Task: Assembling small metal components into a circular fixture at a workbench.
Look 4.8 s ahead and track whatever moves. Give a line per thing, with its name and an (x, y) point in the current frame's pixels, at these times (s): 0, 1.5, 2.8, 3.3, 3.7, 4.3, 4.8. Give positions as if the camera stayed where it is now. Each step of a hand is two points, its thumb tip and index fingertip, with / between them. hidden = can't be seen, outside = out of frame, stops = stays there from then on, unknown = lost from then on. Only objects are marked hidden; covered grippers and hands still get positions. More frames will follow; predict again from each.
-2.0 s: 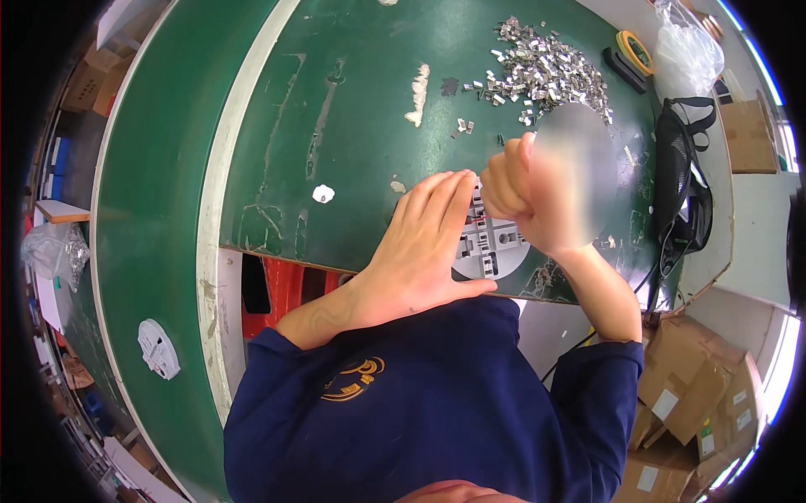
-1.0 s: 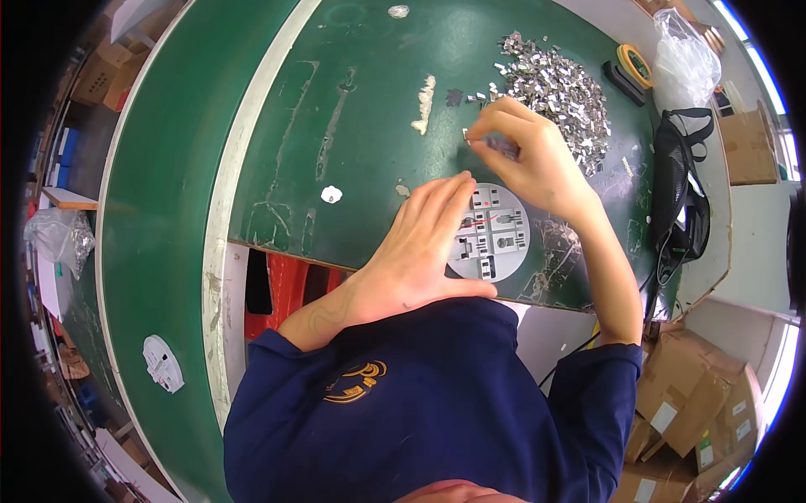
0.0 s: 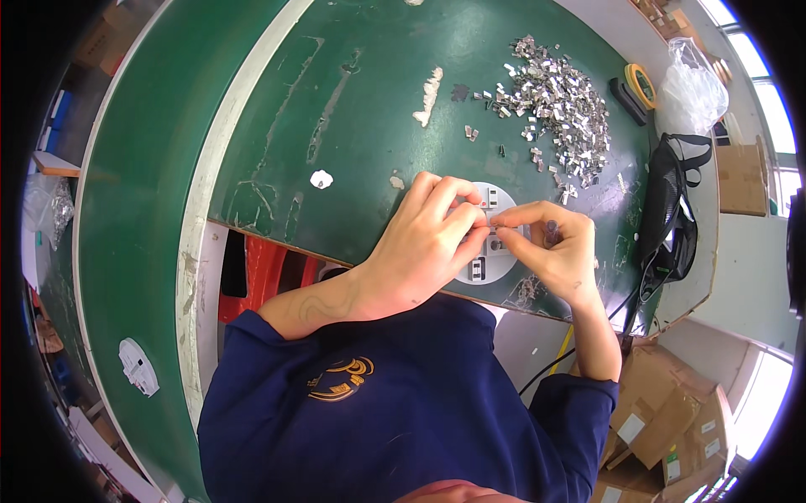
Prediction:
round gray plastic fixture: (479, 234) (478, 234) (475, 238) (477, 236) (465, 235) (114, 265) (114, 265)
small screwdriver with purple handle: (549, 231) (523, 226) (530, 242) (537, 234) (538, 220) (502, 281) (533, 284)
small metal clip: (491, 226) (474, 225) hidden hidden hidden hidden hidden
left hand: (473, 233)/(476, 222) (459, 228)/(459, 219) (476, 283)/(481, 186) (469, 286)/(480, 185) (452, 268)/(455, 166) (262, 127)/(207, 110) (305, 153)/(297, 147)
right hand: (503, 232)/(501, 223) (492, 229)/(491, 218) (506, 228)/(522, 255) (555, 191)/(545, 241) (550, 167)/(532, 225) (476, 252)/(490, 292) (586, 264)/(553, 290)

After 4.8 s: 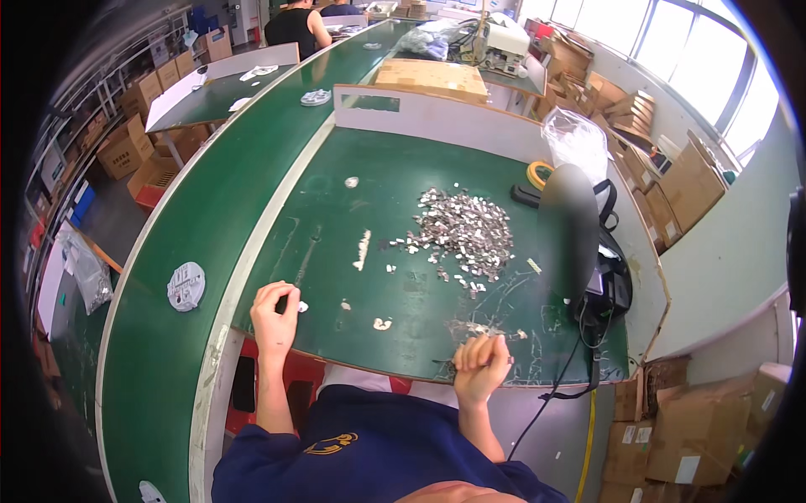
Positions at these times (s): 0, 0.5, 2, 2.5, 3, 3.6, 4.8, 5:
round gray plastic fixture: (315, 97) (315, 97) (315, 97) (315, 97) (315, 97) (288, 122) (376, 324) (382, 320)
small screwdriver with purple handle: (463, 361) (450, 357) hidden (458, 361) (472, 362) (472, 368) (437, 269) (453, 274)
left hand: (295, 292)/(290, 288) (280, 286)/(276, 286) (438, 282)/(444, 274) (439, 296)/(444, 290) (332, 155)/(331, 145) (311, 130)/(309, 120) (374, 385)/(384, 378) (383, 379)/(391, 368)
right hand: (505, 333)/(483, 362) (483, 321)/(470, 353) unknown

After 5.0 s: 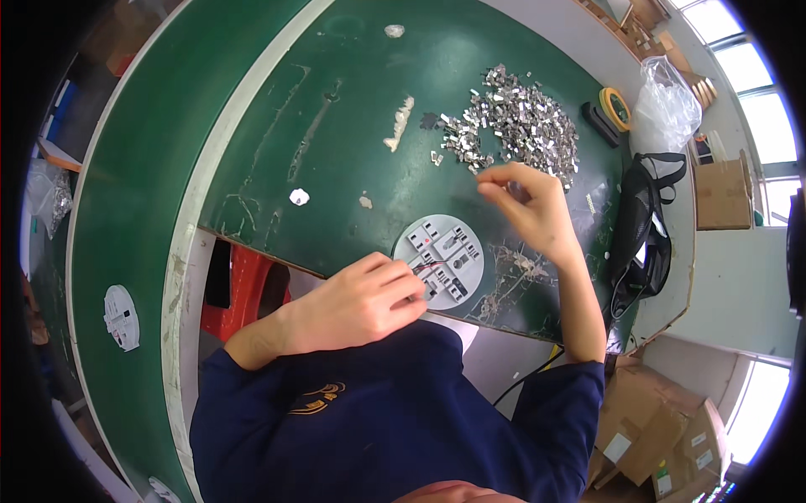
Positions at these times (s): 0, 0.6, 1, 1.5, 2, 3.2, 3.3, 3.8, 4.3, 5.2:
round gray plastic fixture: (437, 262) (456, 277) (457, 276) (454, 275) (449, 271) (442, 272) (444, 274) (456, 272) stops
small screwdriver with purple handle: (518, 192) (530, 270) (517, 271) (508, 268) (485, 278) (476, 291) (473, 293) (506, 253) (493, 259) (462, 159)
small metal clip: (477, 184) (480, 269) (468, 267) (465, 273) (457, 266) (448, 268) hidden hidden hidden hidden
left hand: (402, 315)/(416, 304) (441, 278)/(451, 256) (448, 278)/(455, 268) (451, 281)/(456, 271) (441, 276)/(445, 265) (447, 313)/(441, 239) (450, 322)/(444, 235) (448, 322)/(456, 224) (447, 322)/(450, 227) (446, 317)/(454, 221)
right hand: (483, 195)/(480, 183) (488, 269)/(486, 260) (483, 269)/(480, 261) (482, 273)/(478, 262) (482, 277)/(472, 262) (471, 284)/(463, 269) (471, 285)/(461, 272) (530, 214)/(527, 264) (525, 209)/(516, 271) (445, 156)/(444, 142)

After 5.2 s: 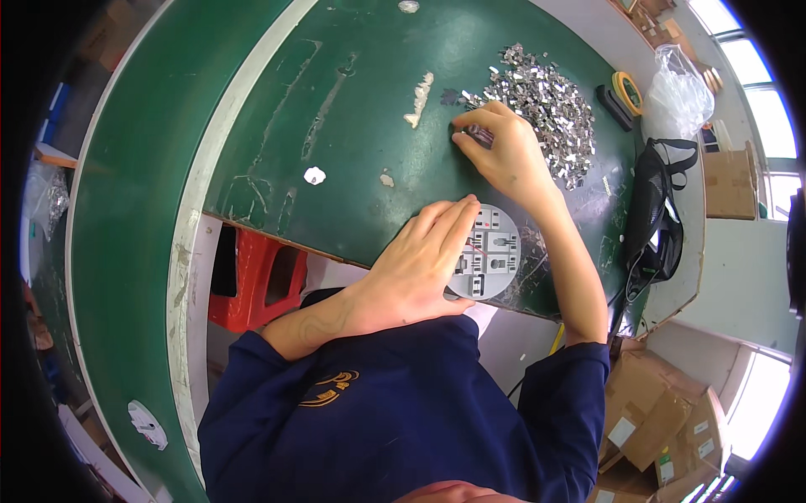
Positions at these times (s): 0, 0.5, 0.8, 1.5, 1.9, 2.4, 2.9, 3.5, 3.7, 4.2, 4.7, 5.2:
small screwdriver with purple handle: (481, 136) (485, 137) (501, 149) (563, 255) (520, 307) (514, 311) (514, 309) (523, 283) (516, 278) (505, 267) (501, 266) (534, 257)
small metal clip: (455, 130) (457, 135) (471, 146) (506, 236) (492, 254) (490, 254) (491, 253) (484, 251) (478, 247) (474, 244) (473, 240) hidden
left hand: (466, 298)/(476, 199) (470, 251)/(458, 175) (456, 211)/(448, 168) (479, 251)/(485, 239) (476, 255)/(483, 245) (477, 256)/(482, 246) (478, 255)/(483, 248) (466, 255)/(470, 245) (463, 252)/(464, 245) (464, 252)/(466, 242) (459, 256)/(466, 236) (474, 293)/(485, 205)
right hand: (464, 133)/(462, 119) (469, 137)/(467, 125) (478, 152)/(480, 144) (508, 247)/(511, 236) (495, 259)/(505, 250) (491, 262)/(503, 254) (491, 260)/(503, 254) (497, 257)/(498, 249) (493, 254)/(492, 246) (498, 263)/(499, 251) (493, 255)/(499, 252) (550, 242)/(536, 277)

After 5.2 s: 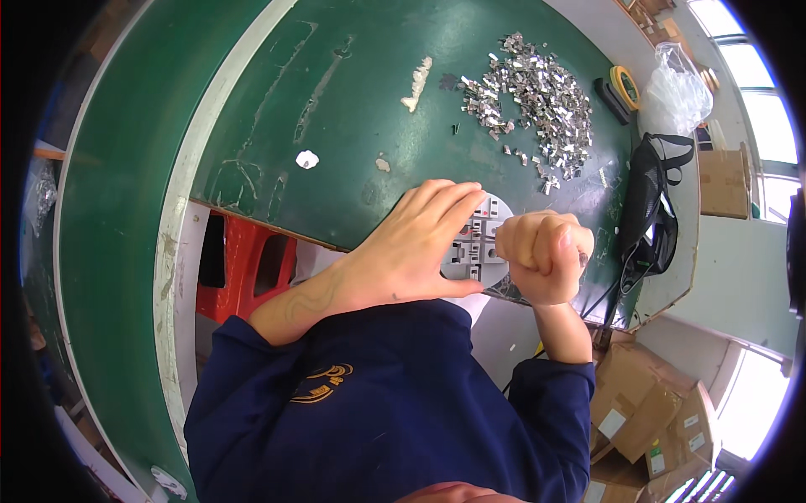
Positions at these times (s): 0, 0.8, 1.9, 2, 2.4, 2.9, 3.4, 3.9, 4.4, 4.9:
round gray plastic fixture: (476, 240) hidden (121, 134) (110, 186) stops
small screwdriver with purple handle: (535, 246) (533, 224) (522, 245) (520, 250) (511, 243) (493, 250) (492, 216) (496, 234) (550, 269) (547, 266)
right hand: (554, 231)/(536, 268) (577, 185)/(546, 231) (564, 205)/(546, 251) (563, 212)/(545, 256) (585, 219)/(547, 254) (551, 230)/(526, 261) (545, 196)/(521, 226) (555, 204)/(536, 238) (590, 238)/(581, 267) (592, 238)/(585, 264)

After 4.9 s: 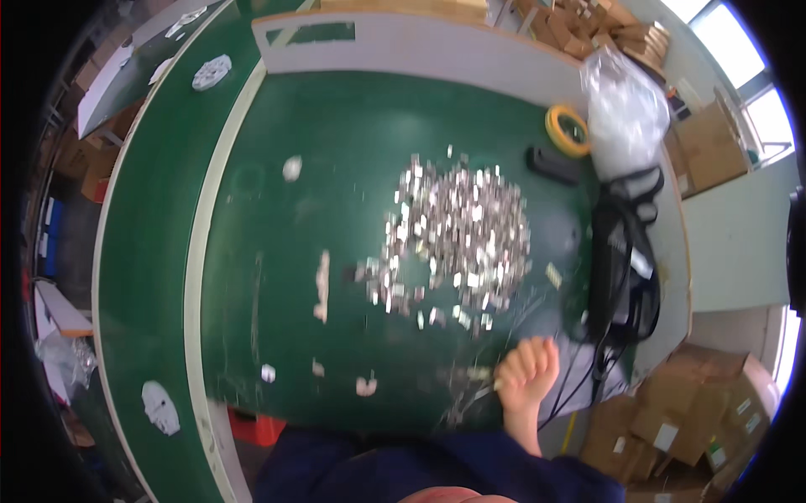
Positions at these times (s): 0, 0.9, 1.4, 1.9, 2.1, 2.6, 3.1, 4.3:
round gray plastic fixture: (212, 72) (212, 72) (212, 72) (212, 72) (212, 72) (212, 72) (163, 131) (388, 407)
small screwdriver with purple handle: (502, 382) (479, 401) (484, 407) (494, 365) (489, 365) (492, 375) (497, 385) (441, 335)
left hand: (331, 287)/(333, 262) (348, 327)/(348, 321) (337, 314)/(345, 313) (339, 367)/(338, 356) (323, 476)/(334, 458) (216, 138)/(176, 144) (203, 111)/(166, 133) (387, 441)/(382, 384)
right hand: (549, 336)/(542, 368) (519, 350)/(515, 382) (535, 350)/(524, 383) (536, 324)/(529, 352) (530, 325)/(524, 352) (529, 326)/(527, 356) (536, 333)/(532, 363) (425, 335)/(418, 322)

